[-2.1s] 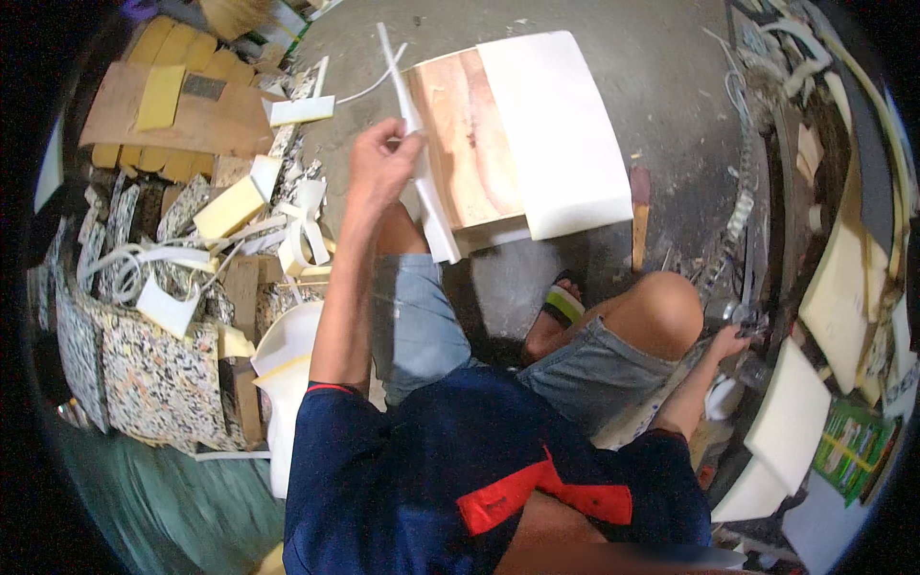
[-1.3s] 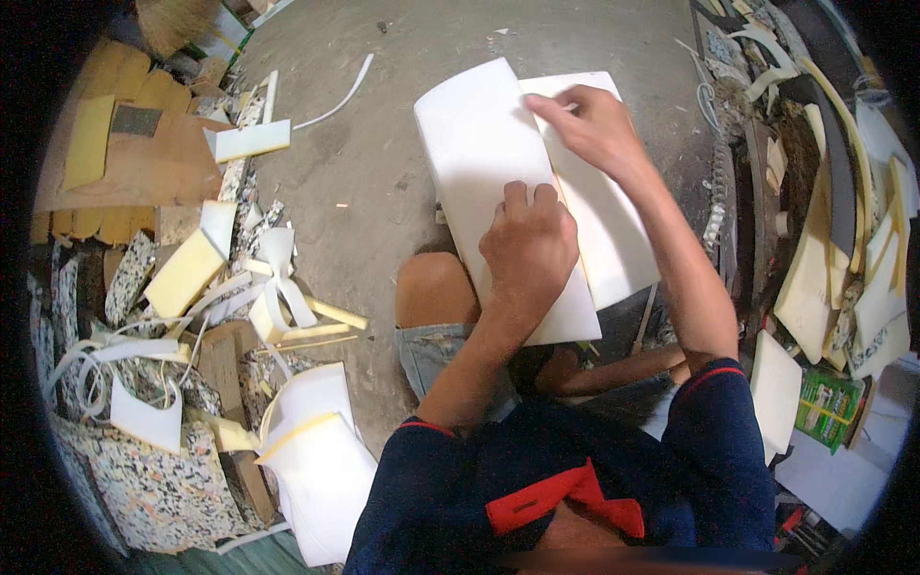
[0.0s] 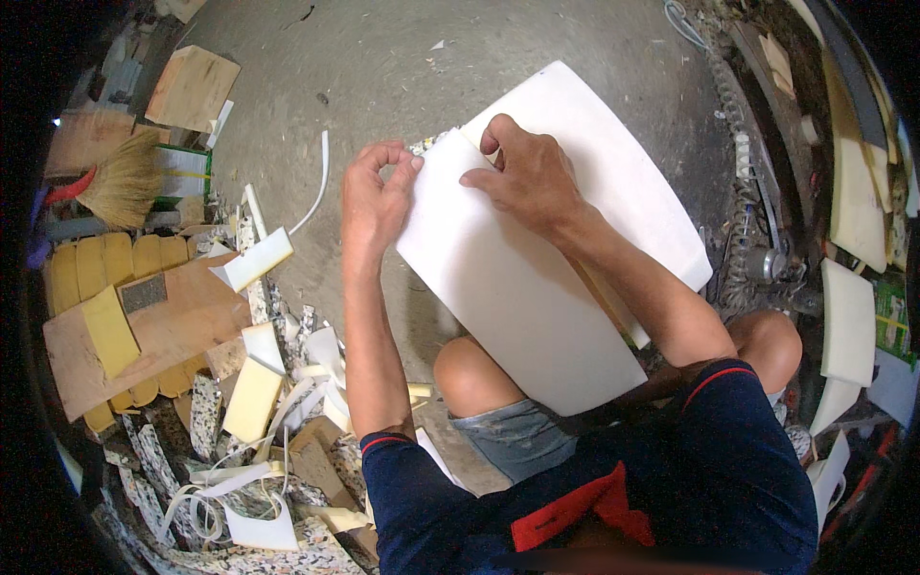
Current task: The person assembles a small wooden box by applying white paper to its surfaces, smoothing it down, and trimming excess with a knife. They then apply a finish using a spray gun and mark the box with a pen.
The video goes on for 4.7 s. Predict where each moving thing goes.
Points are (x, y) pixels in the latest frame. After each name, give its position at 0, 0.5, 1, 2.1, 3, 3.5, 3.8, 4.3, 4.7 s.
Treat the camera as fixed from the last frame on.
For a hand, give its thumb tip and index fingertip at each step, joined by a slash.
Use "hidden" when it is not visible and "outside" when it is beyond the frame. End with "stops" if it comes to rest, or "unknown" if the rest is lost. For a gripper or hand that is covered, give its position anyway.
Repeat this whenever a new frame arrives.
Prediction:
white foam sheet: (515, 276) (518, 277) (515, 279) (507, 285) (508, 290) (506, 284) (505, 288) (512, 291) (510, 297)
left hand: (414, 160)/(407, 163) (416, 161)/(407, 161) (419, 163)/(408, 167) (494, 224)/(461, 170) (497, 220)/(468, 164) (523, 252)/(511, 193) (521, 247)/(509, 191) (547, 300)/(534, 241) (556, 290)/(541, 232)
right hand: (469, 178)/(495, 152) (470, 179)/(495, 153) (476, 175)/(498, 149) (532, 218)/(545, 185) (559, 263)/(576, 232) (564, 248)/(579, 218) (570, 295)/(596, 271) (596, 300)/(612, 278) (597, 300)/(612, 282)

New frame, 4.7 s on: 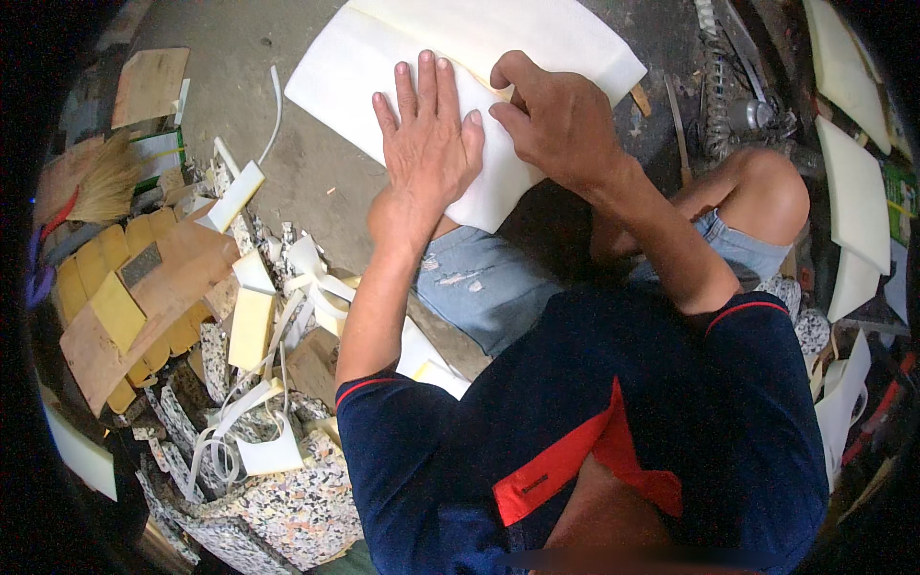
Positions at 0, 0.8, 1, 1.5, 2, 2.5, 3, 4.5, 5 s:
white foam sheet: (411, 122) (420, 116) (422, 116) (422, 117) (424, 119) (425, 119) (430, 115) (419, 119) (419, 119)
left hand: (471, 116)/(439, 63) (475, 113)/(461, 60) (482, 135)/(485, 86) (479, 137)/(489, 95) (506, 162)/(496, 104) (507, 151)/(474, 97) (422, 96)/(371, 71) (407, 96)/(366, 65) (504, 162)/(447, 128)
right hand: (497, 103)/(503, 77) (541, 142)/(559, 132) (539, 147)/(557, 145) (535, 160)/(547, 157) (546, 153)/(564, 143) (558, 143)/(579, 132) (465, 87)/(467, 25) (428, 106)/(412, 44) (449, 69)/(449, 11)

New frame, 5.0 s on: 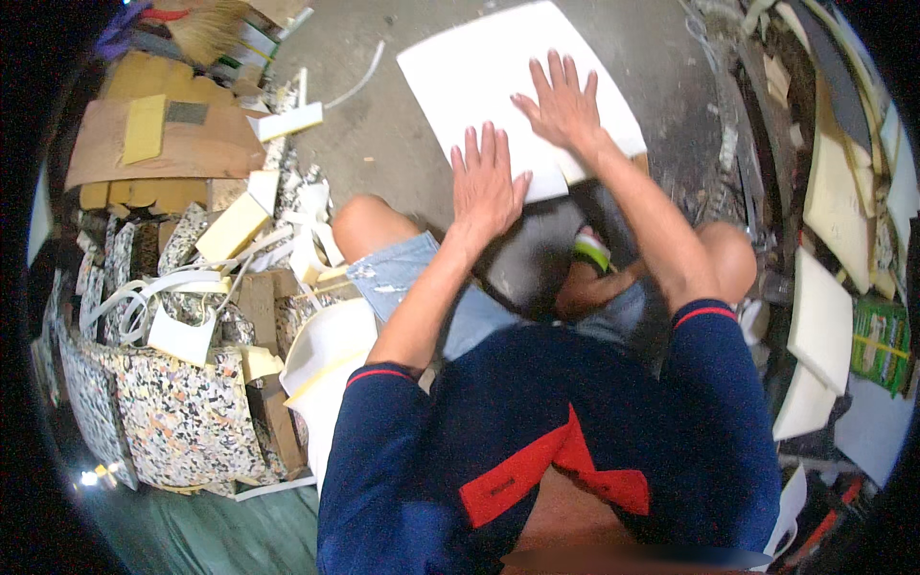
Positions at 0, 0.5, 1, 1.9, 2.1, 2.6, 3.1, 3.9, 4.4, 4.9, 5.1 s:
white foam sheet: (474, 122) (474, 122) (474, 122) (472, 121) (449, 101) hidden hidden hidden hidden hidden hidden
foam-covered wooden box: (520, 103) (520, 103) (520, 103) (516, 109) (509, 103) (515, 121) (510, 125) (464, 125) (497, 126) stops
long knife with wooden handle: (671, 230) (671, 230) (671, 230) (671, 230) (671, 230) (671, 230) (671, 230) (671, 230) (671, 230) (679, 260) (724, 300)
left hand: (525, 175)/(497, 130) (461, 59)/(430, 42) (457, 70)/(431, 47) (424, 133)/(435, 125) (389, 119)/(420, 114) (391, 32)/(444, 58) (433, 99)/(423, 114) (426, 41)/(404, 30) (434, 162)/(413, 149) (450, 167)/(448, 175) (456, 170)/(452, 170)
right hand: (519, 94)/(538, 59) (511, 105)/(530, 68) (452, 43)/(466, 14) (606, 91)/(609, 105) (609, 56)/(574, 65) (657, 66)/(592, 70) (625, 116)/(570, 114) (742, 229)/(743, 203) (647, 281)/(649, 284) (660, 283)/(667, 286) (713, 303)/(718, 315)

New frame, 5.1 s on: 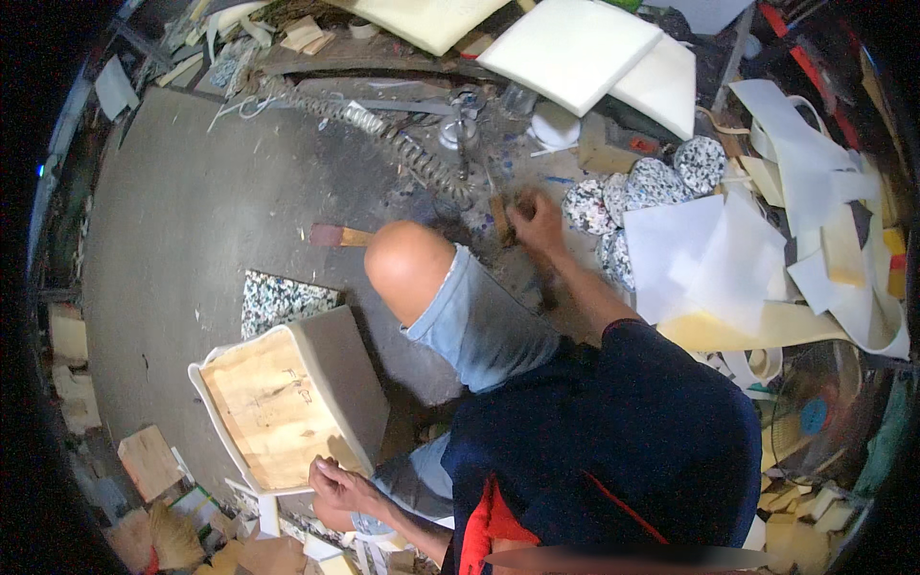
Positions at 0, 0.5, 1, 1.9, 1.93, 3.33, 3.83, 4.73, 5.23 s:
long knife with wooden handle: (503, 198) (642, 48) (677, 91) hidden hidden (363, 384) (359, 377) (324, 337) (299, 316)
white foam strip: hidden hidden hidden hidden hidden hidden (313, 418) (298, 381) (287, 378)
cream foam pad: (569, 52) (574, 39) (628, 60) (638, 73) stops
cream foam pad: (661, 86) (661, 86) (685, 71) stops
left hand: (317, 463)/(319, 459) (313, 457)/(312, 454) (316, 449)/(312, 447) (333, 488)/(327, 483) (334, 488)/(327, 485) (338, 393)/(333, 395) (339, 392)/(333, 398) (339, 373)/(334, 381) (349, 380)/(344, 389)
right hand: (506, 205)/(524, 197) (612, 60)/(631, 66) (673, 122)/(686, 116) (502, 79)/(504, 82) (503, 77)/(500, 79) (453, 369)/(428, 352) (440, 360)/(413, 338) (398, 322)/(371, 300) (361, 295)/(336, 279)

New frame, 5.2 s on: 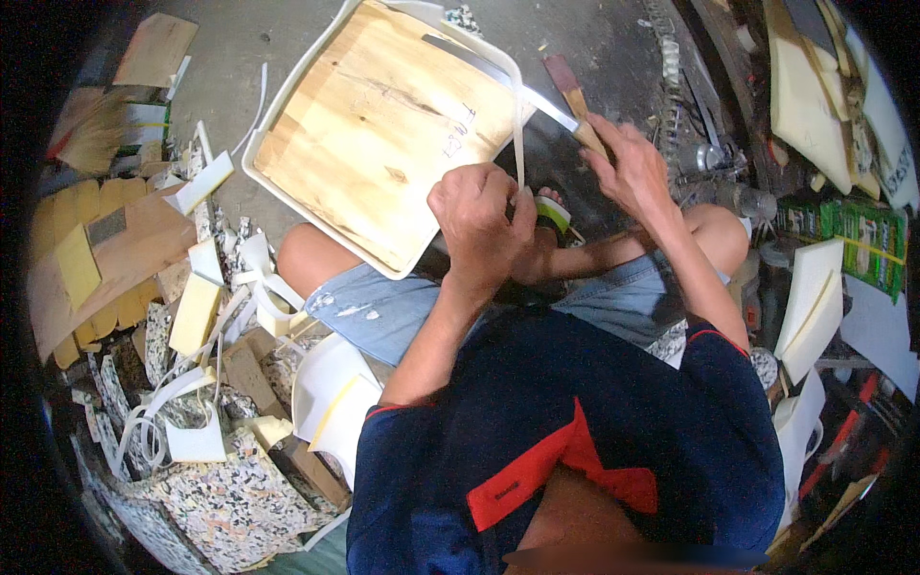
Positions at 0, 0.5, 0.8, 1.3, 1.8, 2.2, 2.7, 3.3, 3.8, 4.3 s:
foam-covered wooden box: (382, 132) (382, 132) (382, 132) (382, 132) (382, 132) (382, 132) (382, 132) (383, 127) (376, 120) (369, 115)
long knife with wooden handle: (529, 95) (497, 63) (514, 67) (511, 60) (477, 26) (479, 14) (541, 27) (459, 0) (464, 19) (501, 171)
white foam strip: (519, 126) (476, 122) (462, 118) (465, 100) (457, 121) stops
left hand: (520, 192)/(510, 194) (501, 225)/(491, 225) (481, 228)/(460, 229) (434, 28)/(438, 17) (428, 42)/(428, 34) (398, 46)/(402, 42) (267, 154)/(251, 155) (308, 194)/(332, 182) (302, 159)/(308, 157) (338, 52)/(307, 47)
right hand: (596, 158)/(597, 123) (564, 108)/(559, 72) (585, 116)/(583, 84) (572, 99)/(568, 65) (547, 54)/(539, 25) (550, 44)/(546, 15) (533, 21)/(532, 35) outside/(461, 13) (463, 20)/(454, 40) (502, 193)/(488, 179)

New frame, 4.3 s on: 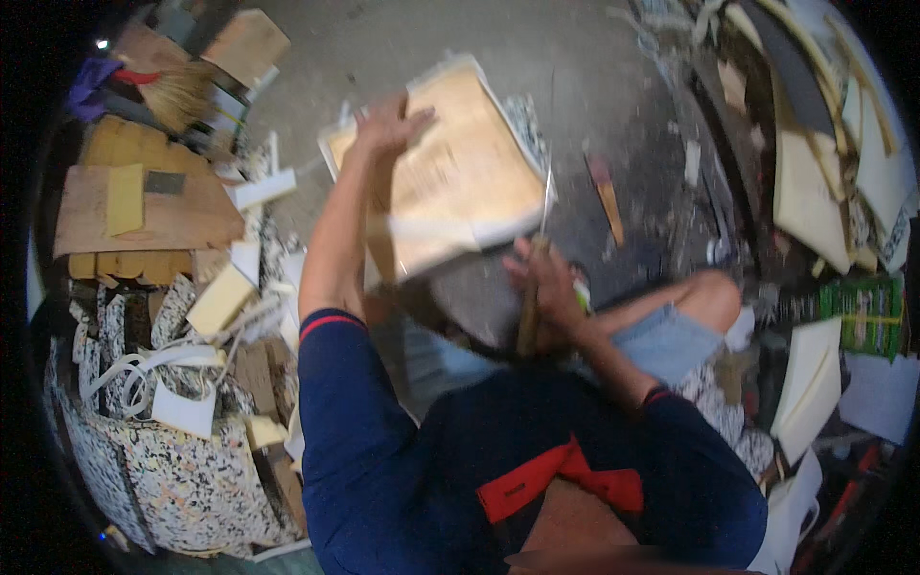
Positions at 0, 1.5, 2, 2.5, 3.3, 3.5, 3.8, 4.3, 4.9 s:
long knife with wooden handle: (543, 237) (543, 219) (529, 166) (533, 146) (581, 141) (580, 148) (575, 147) (507, 119) (516, 200)
white foam strip: (420, 227) (420, 227) (420, 227) (420, 227) (351, 223) (345, 228) hidden hidden hidden
long white foam strip: hidden (529, 213) (512, 211) (495, 200) (475, 201) (464, 210) (228, 205) (275, 262) hidden
left hand: (428, 111)/(400, 99) (512, 273)/(509, 266) (518, 294)/(511, 284) (504, 299)/(499, 293) (391, 246)/(396, 215) (391, 255)/(398, 229) (210, 281)/(185, 290) (342, 150)/(343, 177) (410, 97)/(379, 84)
right hand: (542, 254)/(531, 243) (572, 287)/(585, 270) (559, 217)/(571, 204) (555, 178)/(568, 165) (611, 194)/(619, 179) (597, 183)/(601, 176) (577, 152)/(576, 164) (503, 111)/(495, 125) (536, 278)/(544, 259)

